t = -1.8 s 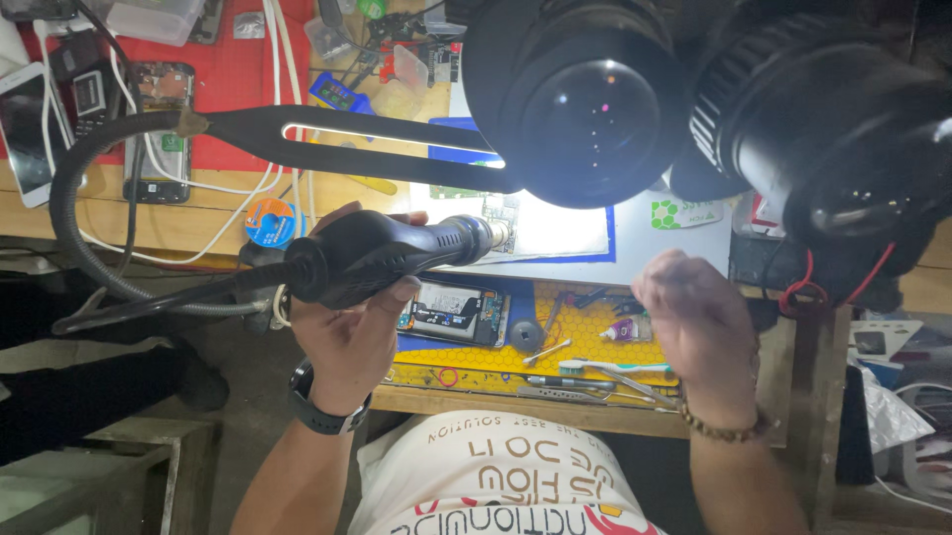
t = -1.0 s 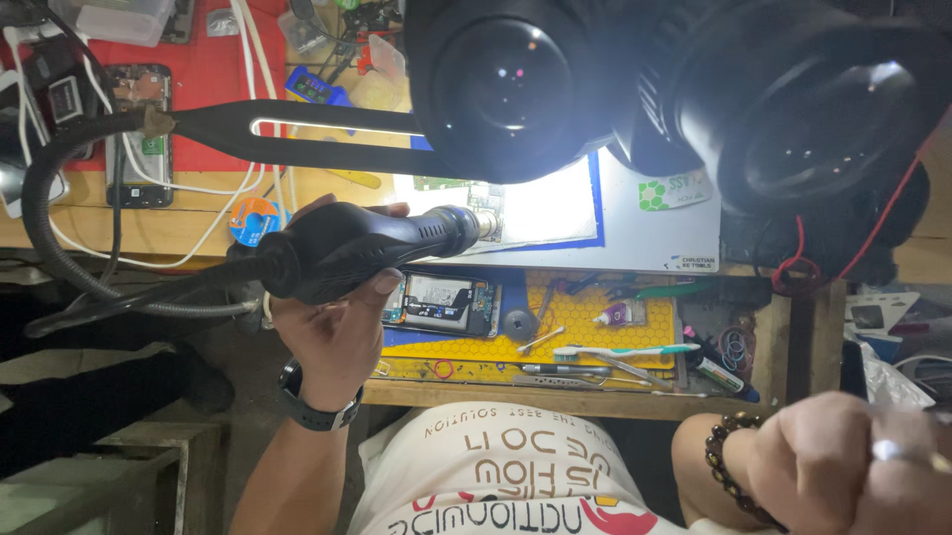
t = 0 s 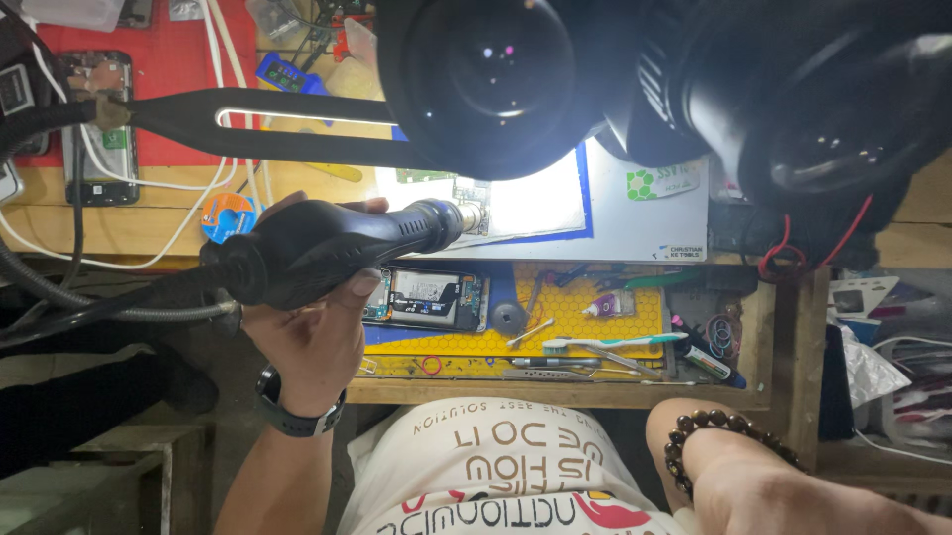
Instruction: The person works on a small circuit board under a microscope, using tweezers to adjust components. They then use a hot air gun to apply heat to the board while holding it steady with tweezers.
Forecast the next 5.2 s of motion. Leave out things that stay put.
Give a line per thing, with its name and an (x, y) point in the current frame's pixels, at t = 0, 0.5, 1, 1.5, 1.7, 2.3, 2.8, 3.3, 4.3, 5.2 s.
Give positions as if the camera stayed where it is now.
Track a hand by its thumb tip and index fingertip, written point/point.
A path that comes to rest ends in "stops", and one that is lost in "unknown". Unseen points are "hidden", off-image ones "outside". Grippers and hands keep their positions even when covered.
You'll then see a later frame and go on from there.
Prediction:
metal tweezers: hidden (757, 309) (537, 217) (526, 227) (530, 226) (533, 220) (542, 215) (534, 222) (519, 225) (520, 229)
right hand: outside (678, 310)/(664, 288) (558, 228)/(558, 215) (551, 231)/(550, 223) (554, 229)/(555, 223) (558, 226)/(564, 218) (563, 224)/(569, 209) (553, 230)/(554, 219) stops

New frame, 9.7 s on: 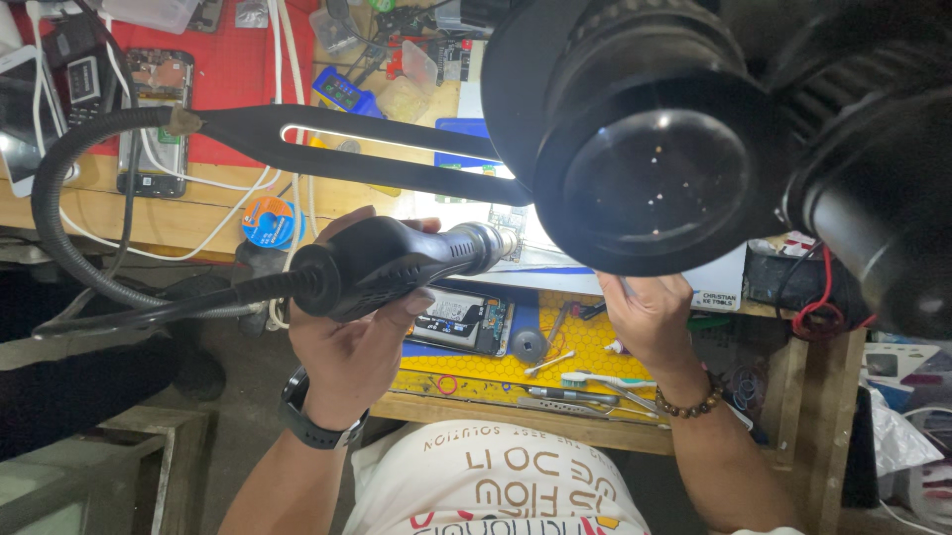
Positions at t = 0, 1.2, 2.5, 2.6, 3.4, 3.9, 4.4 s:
metal tweezers: (556, 253) (578, 252) stops

